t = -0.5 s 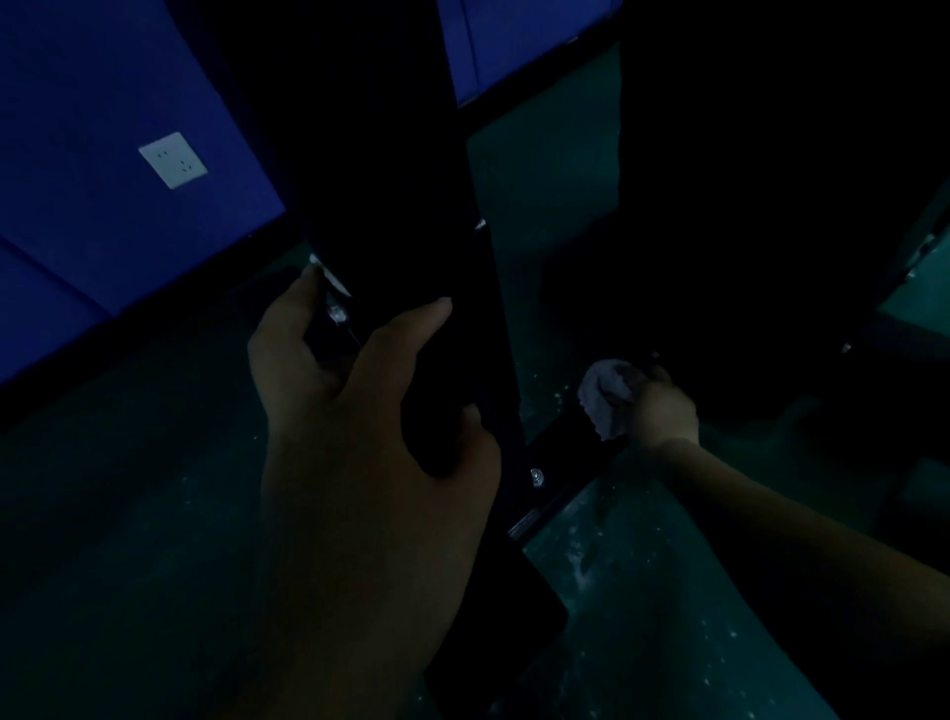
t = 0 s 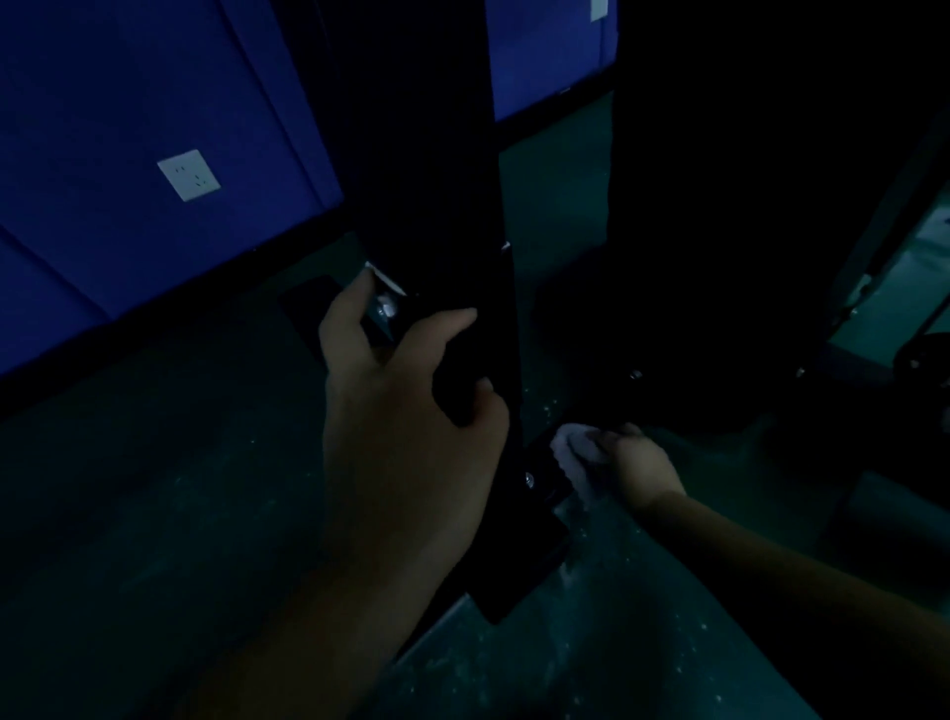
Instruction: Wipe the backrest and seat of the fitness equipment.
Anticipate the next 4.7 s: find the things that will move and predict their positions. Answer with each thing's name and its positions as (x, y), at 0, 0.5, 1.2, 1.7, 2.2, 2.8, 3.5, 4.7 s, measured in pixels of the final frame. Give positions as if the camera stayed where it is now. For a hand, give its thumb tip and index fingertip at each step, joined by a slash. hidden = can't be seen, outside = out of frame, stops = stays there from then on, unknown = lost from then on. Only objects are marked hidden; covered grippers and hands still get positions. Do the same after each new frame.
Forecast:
small gray cleaning cloth: (579, 457) (494, 560) (392, 606) (416, 538) (440, 539) (407, 570) (457, 594) (359, 617)
left hand: (494, 382)/(493, 318) (295, 534)/(311, 501) (396, 604)/(390, 528) (407, 536)/(409, 494) (440, 516)/(447, 510) (394, 557)/(409, 522) (458, 576)/(453, 552) (346, 625)/(361, 595)
right hand: (595, 460)/(589, 438) (499, 577)/(505, 554) (378, 576)/(373, 583) (462, 533)/(518, 478) (464, 518)/(509, 460) (470, 524)/(523, 472) (489, 557)/(533, 496) (424, 599)/(504, 525)

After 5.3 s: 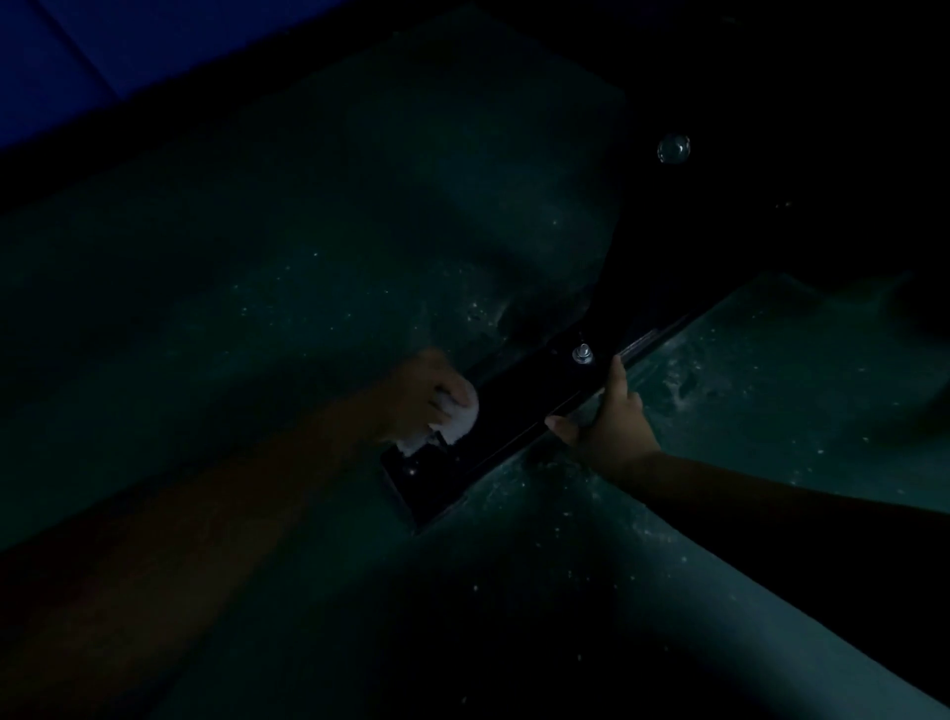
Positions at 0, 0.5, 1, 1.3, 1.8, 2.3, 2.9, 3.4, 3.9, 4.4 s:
small gray cleaning cloth: (450, 416) (399, 431) (355, 413) (422, 455) (430, 428) (423, 518) (469, 532) (475, 453) (515, 479) (515, 453)
left hand: (448, 404)/(461, 409) (396, 420)/(409, 394) (361, 393)/(360, 408) (433, 451)/(439, 442) (432, 420)/(442, 400) (430, 501)/(432, 476) (469, 523)/(446, 500) (413, 527)/(408, 452) (409, 475)/(412, 427) (531, 430)/(520, 412)
right hand: (549, 418)/(618, 352) (501, 438)/(499, 396) (516, 444)/(498, 391) (522, 455)/(502, 399) (523, 454)/(498, 391) (525, 459)/(498, 392) (474, 541)/(460, 479) (480, 460)/(476, 401) (522, 486)/(503, 439) (516, 492)/(536, 377)

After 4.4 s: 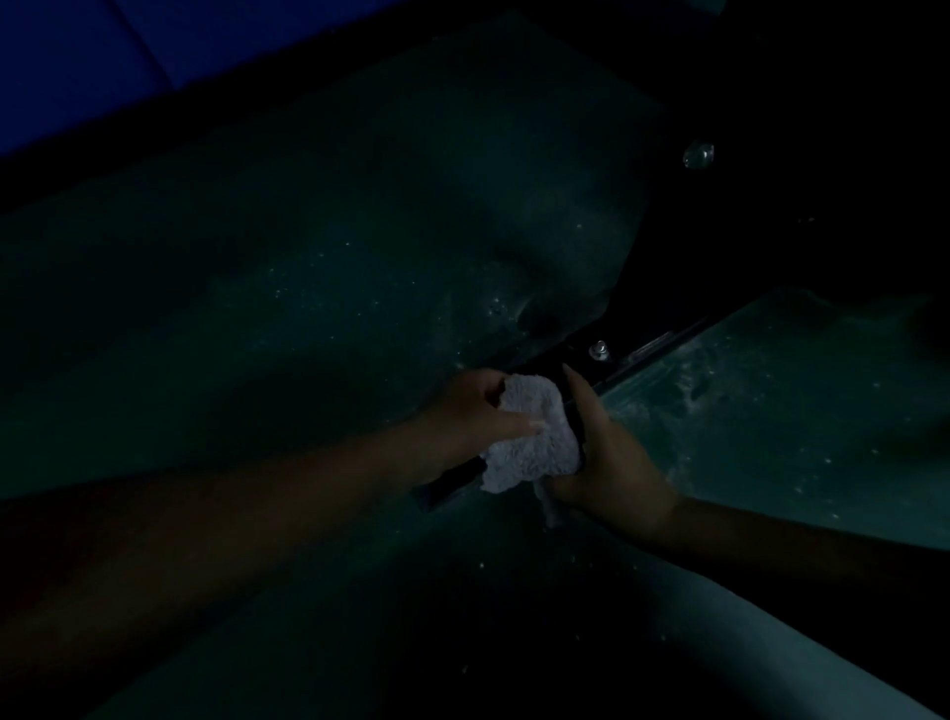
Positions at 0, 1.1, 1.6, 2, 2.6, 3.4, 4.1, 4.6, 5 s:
small gray cleaning cloth: (530, 435) (549, 402) (555, 392) (551, 386) (559, 370) (560, 363) (555, 313) (536, 309) (598, 359)
left hand: (547, 414)/(537, 398) (549, 376)/(544, 360) (564, 398)/(559, 292) (543, 386)/(531, 361) (526, 427)/(550, 352) (565, 357)/(557, 322) (561, 314)/(551, 329) (540, 304)/(542, 306) (579, 363)/(576, 349)
right hand: (528, 472)/(554, 366) (582, 365)/(594, 317) (557, 397)/(562, 359) (568, 379)/(592, 357) (567, 360)/(545, 364) (564, 375)/(574, 376) (619, 354)/(669, 325) (637, 354)/(678, 316) (649, 372)/(676, 318)

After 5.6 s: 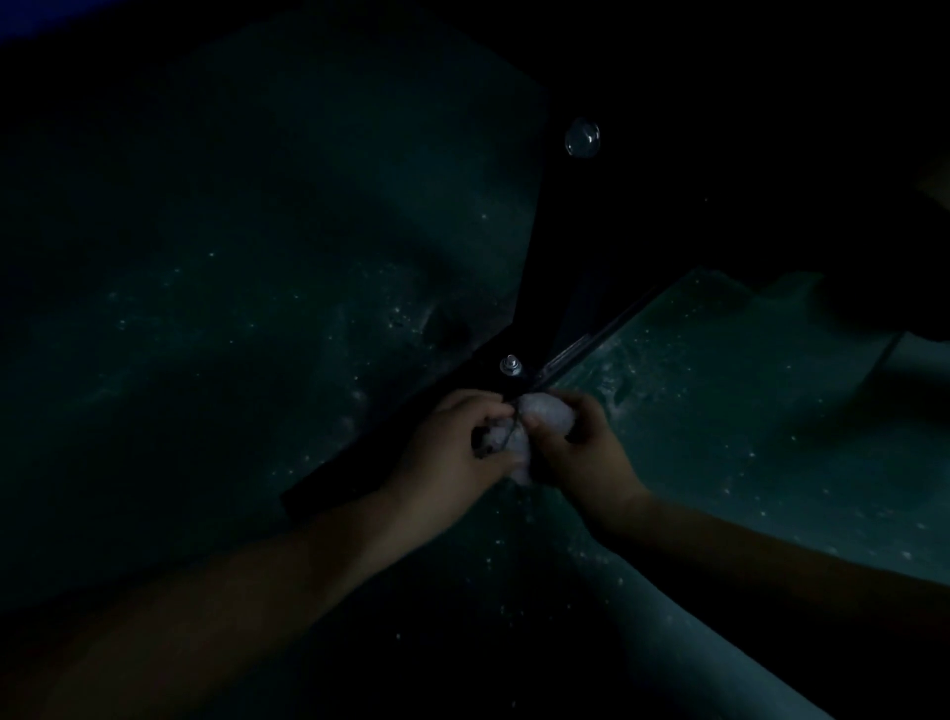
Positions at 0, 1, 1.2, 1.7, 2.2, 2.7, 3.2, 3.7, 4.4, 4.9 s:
small gray cleaning cloth: (528, 428) (539, 401) (553, 375) (590, 348) (630, 336) (461, 483) (467, 450) (386, 340) outside outside
left hand: (517, 453)/(511, 414) (465, 433)/(464, 403) (459, 436)/(463, 404) (444, 445)/(448, 385) (434, 442)/(438, 383) (419, 430)/(438, 385) (381, 466)/(386, 425) (390, 322)/(395, 290) outside outside
right hand: (527, 412)/(545, 401) (530, 402)/(533, 393) (548, 379)/(561, 377) (574, 354)/(572, 341) (614, 354)/(631, 332) (460, 482)/(456, 476) (467, 460)/(463, 436) (379, 350)/(389, 336) (648, 124)/outside (661, 128)/outside

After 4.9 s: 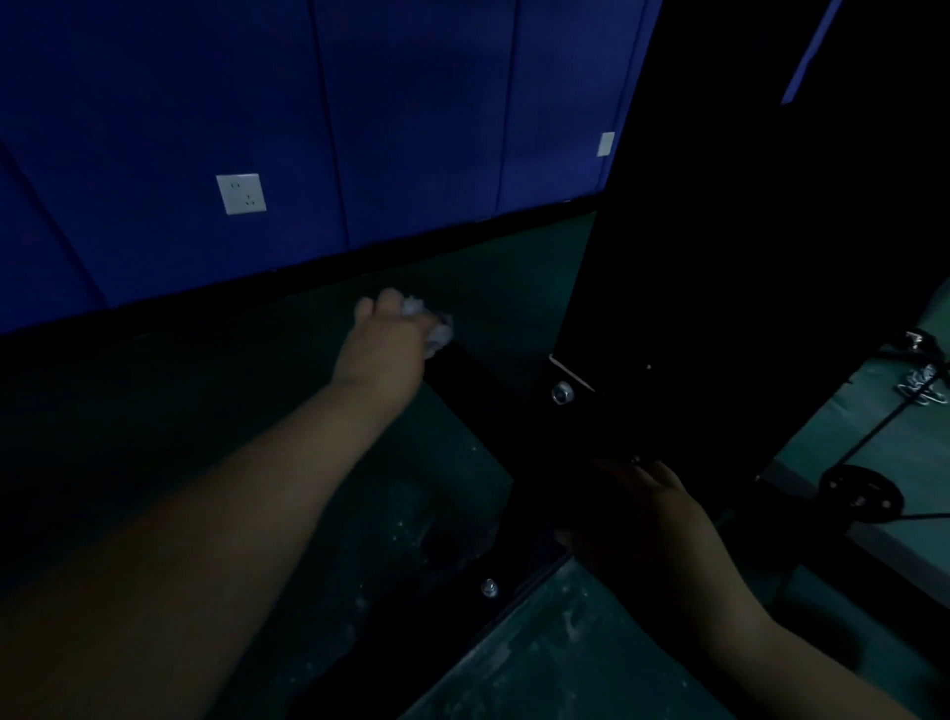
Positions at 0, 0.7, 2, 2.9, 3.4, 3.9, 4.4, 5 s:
small gray cleaning cloth: (429, 327) (462, 367) (491, 360) (479, 257) outside outside hidden hidden
left hand: (443, 325)/(430, 310) (447, 379)/(484, 344) (468, 375)/(510, 349) (447, 297)/(501, 240) (462, 34)/outside outside unknown
right hand: (556, 526)/(581, 435) (589, 457)/(639, 384) (608, 405)/(663, 313) (606, 239)/(693, 170) outside outside unknown

